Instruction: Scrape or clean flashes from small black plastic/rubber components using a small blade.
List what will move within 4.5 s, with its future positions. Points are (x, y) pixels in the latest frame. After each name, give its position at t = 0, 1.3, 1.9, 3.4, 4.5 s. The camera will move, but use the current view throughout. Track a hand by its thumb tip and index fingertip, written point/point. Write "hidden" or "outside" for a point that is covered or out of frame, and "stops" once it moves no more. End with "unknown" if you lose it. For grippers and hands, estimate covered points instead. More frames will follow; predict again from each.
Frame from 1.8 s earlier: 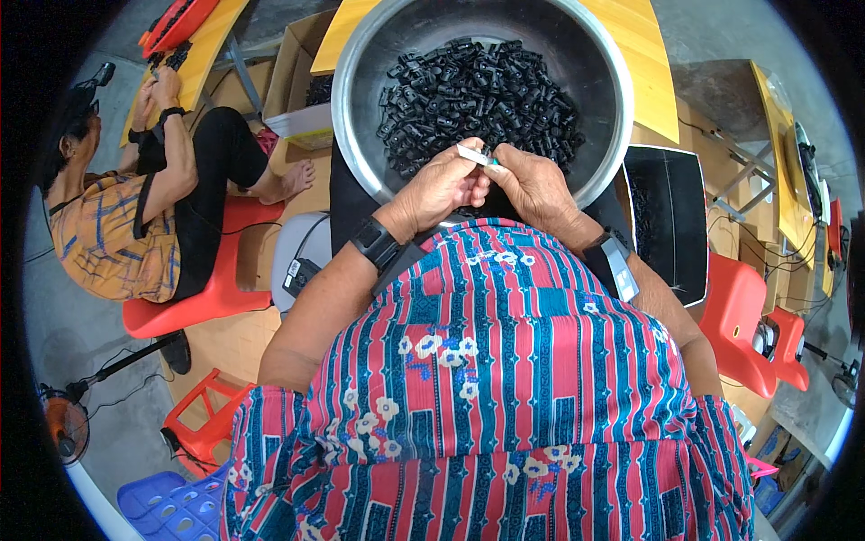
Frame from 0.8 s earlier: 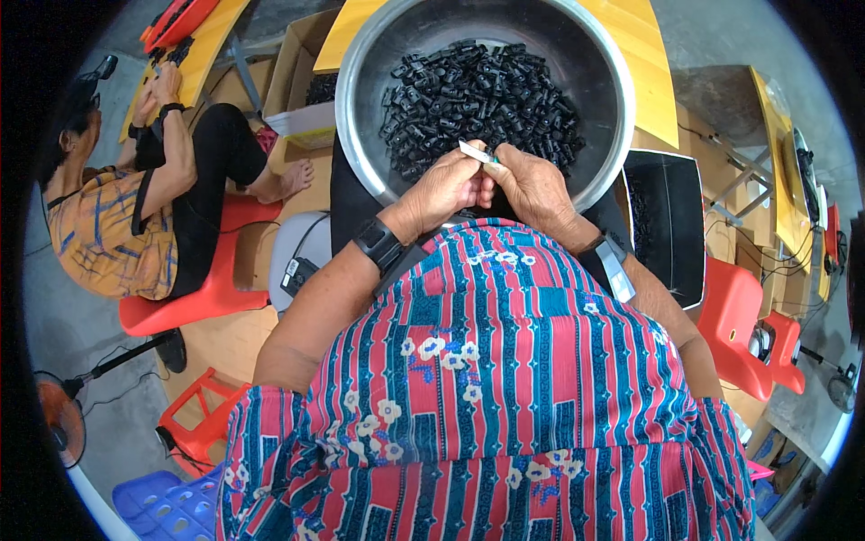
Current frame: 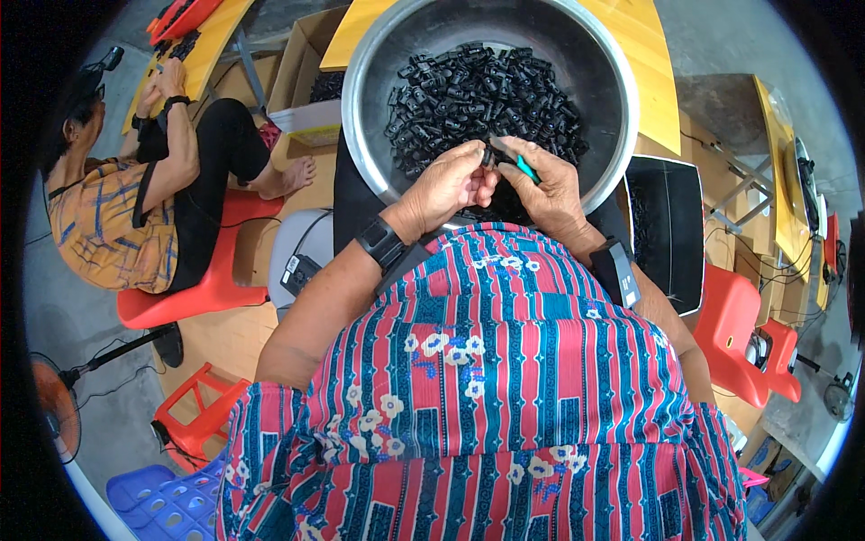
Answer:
small black plastic part: (488, 157) (498, 164) (495, 174) (494, 170) (484, 157)
left hand: (479, 147)/(492, 163) (484, 150)/(490, 173) (491, 161)/(491, 186) (488, 159)/(498, 180) (477, 145)/(483, 165)
right hand: (507, 166)/(500, 141) (501, 170)/(500, 154) (507, 166)/(503, 162) (504, 173)/(500, 160) (511, 162)/(501, 151)

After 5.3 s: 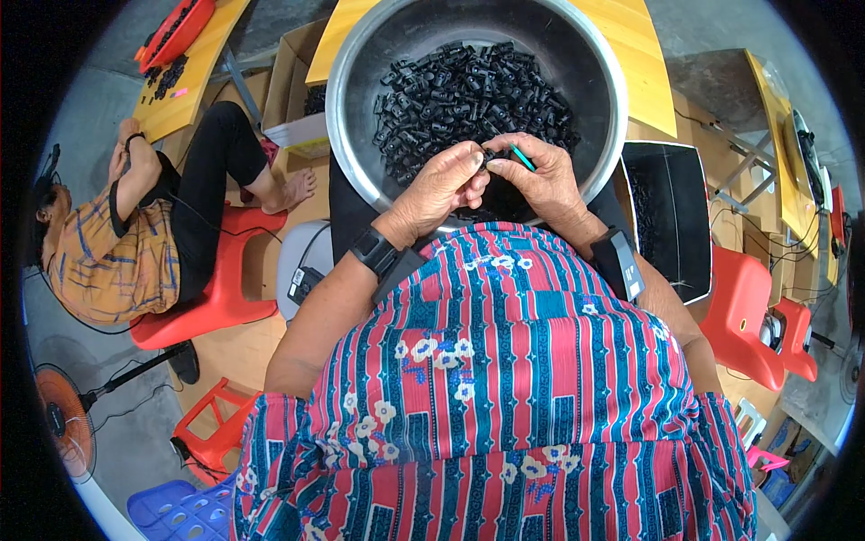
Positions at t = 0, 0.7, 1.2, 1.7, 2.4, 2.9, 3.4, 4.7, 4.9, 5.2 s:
small knife with green handle: (514, 149) (513, 150) (514, 154) (519, 153) (515, 156) (489, 165) (480, 166) stops
right hand: (494, 167)/(491, 148) (496, 162)/(491, 154) (495, 169)/(489, 153) (495, 171)/(497, 159) (490, 179)/(495, 144) (490, 176)/(498, 169) stops

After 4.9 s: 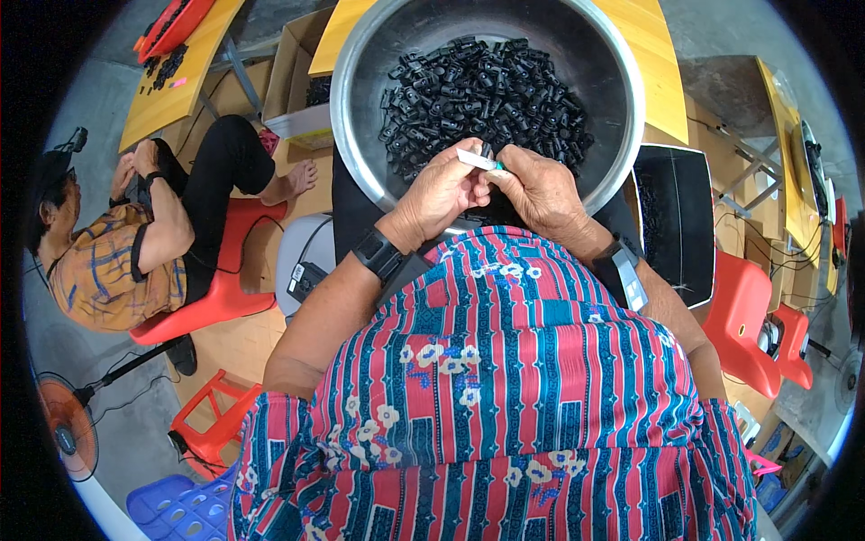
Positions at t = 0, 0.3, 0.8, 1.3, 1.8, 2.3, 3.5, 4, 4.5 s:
small knife with green handle: (491, 164) (491, 163) (507, 145) (521, 148) (524, 148) (497, 166) (527, 147) (535, 128) (601, 136)
small black plastic part: (487, 151) (487, 151) (482, 153) (492, 158) (496, 159) (491, 155) (491, 155) (484, 157) (423, 161)
left hand: (475, 148)/(487, 157) (476, 147)/(489, 158) (475, 146)/(488, 157) (482, 151)/(492, 161) (490, 156)/(499, 163) (483, 153)/(491, 159) (480, 146)/(491, 157) (476, 148)/(485, 149) (417, 155)/(432, 150)
right hand: (492, 176)/(505, 172) (492, 174)/(505, 170) (506, 158)/(516, 159) (494, 173)/(501, 151) (501, 166)/(501, 155) (501, 176)/(512, 176) (498, 170)/(512, 159) (533, 139)/(510, 162) (614, 132)/(585, 155)

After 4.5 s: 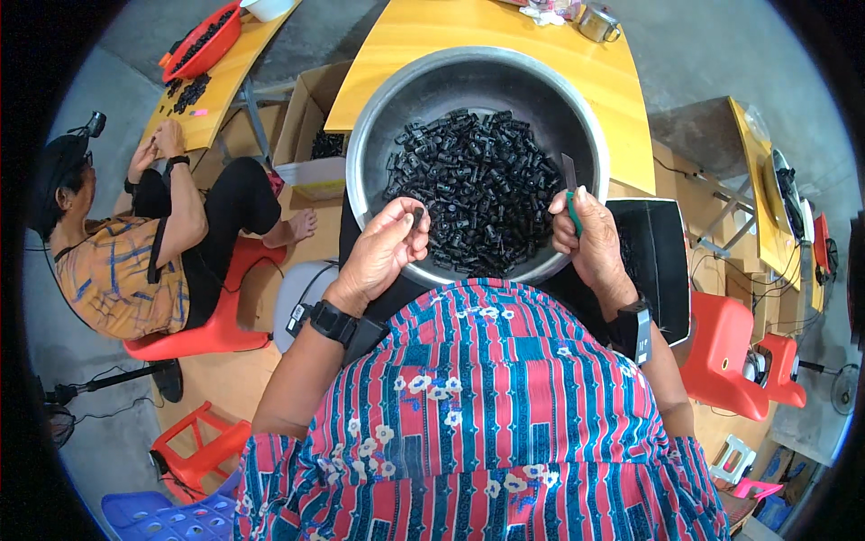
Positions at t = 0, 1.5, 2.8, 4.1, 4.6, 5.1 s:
small knife with green handle: (570, 193) (544, 219) (481, 239) (481, 230) (474, 240) (475, 239)
small black plastic part: hidden (450, 180) (471, 226) (474, 242) (473, 230) (473, 229)
left hand: (412, 212)/(425, 208) (478, 184)/(476, 175) (462, 225)/(471, 234) (471, 234)/(478, 242) (469, 231)/(472, 239) (467, 229)/(472, 240)
right hand: (581, 189)/(557, 212) (552, 222)/(526, 239) (482, 250)/(490, 242) (483, 241)/(495, 241) (475, 252)/(491, 245) (476, 248)/(491, 246)

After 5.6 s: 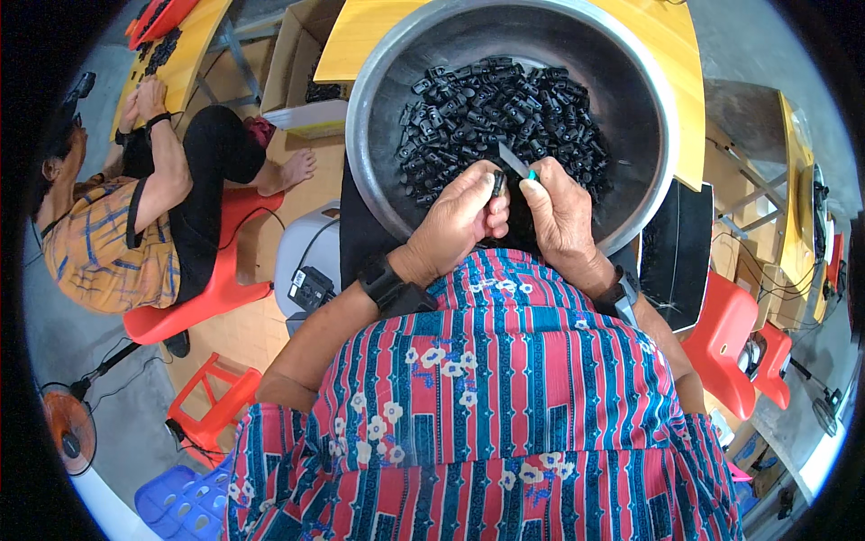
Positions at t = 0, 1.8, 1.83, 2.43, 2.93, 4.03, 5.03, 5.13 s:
small knife with green handle: (523, 168) (529, 187) (529, 185) (522, 178) (525, 178) (498, 189) (505, 192) (505, 197)
left hand: (492, 176)/(510, 183) (493, 176)/(516, 195) (492, 175)/(515, 194) (497, 174)/(508, 183) (487, 166)/(502, 183) (491, 173)/(499, 187) (496, 182)/(502, 199) (497, 182)/(501, 198)
right hand: (524, 183)/(528, 181) (511, 202)/(507, 174) (511, 200)/(508, 175) (502, 196)/(514, 176) (510, 197)/(520, 176) (497, 201)/(514, 195) (508, 204)/(523, 201) (506, 208)/(523, 205)

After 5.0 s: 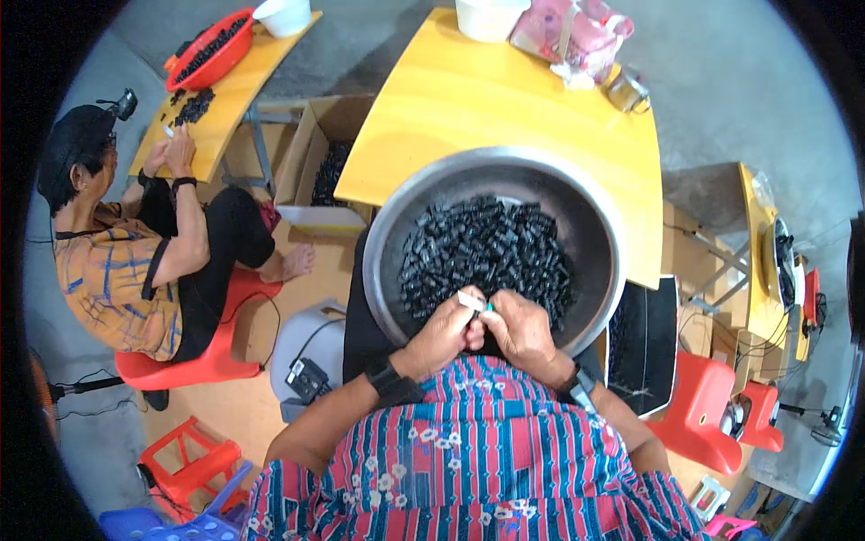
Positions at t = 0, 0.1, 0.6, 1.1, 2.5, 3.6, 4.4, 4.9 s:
small knife with green handle: (482, 306) (482, 310) (489, 304) (516, 283) (520, 279) (506, 280) (486, 298) (483, 301)
small black plastic part: (481, 300) (479, 302) (485, 299) (463, 284) hidden hidden hidden hidden
left hand: (475, 297)/(479, 311) (476, 297)/(479, 311) (476, 297)/(481, 304) (462, 268)/(473, 272) (486, 294)/(484, 285) (480, 298)/(494, 288) (473, 289)/(484, 290) (472, 285)/(483, 293)
right hand: (485, 316)/(497, 313) (483, 320)/(497, 317) (489, 314)/(498, 311) (515, 293)/(519, 298) (507, 293)/(502, 274) (499, 293)/(483, 288) (487, 308)/(495, 302) (480, 313)/(496, 305)

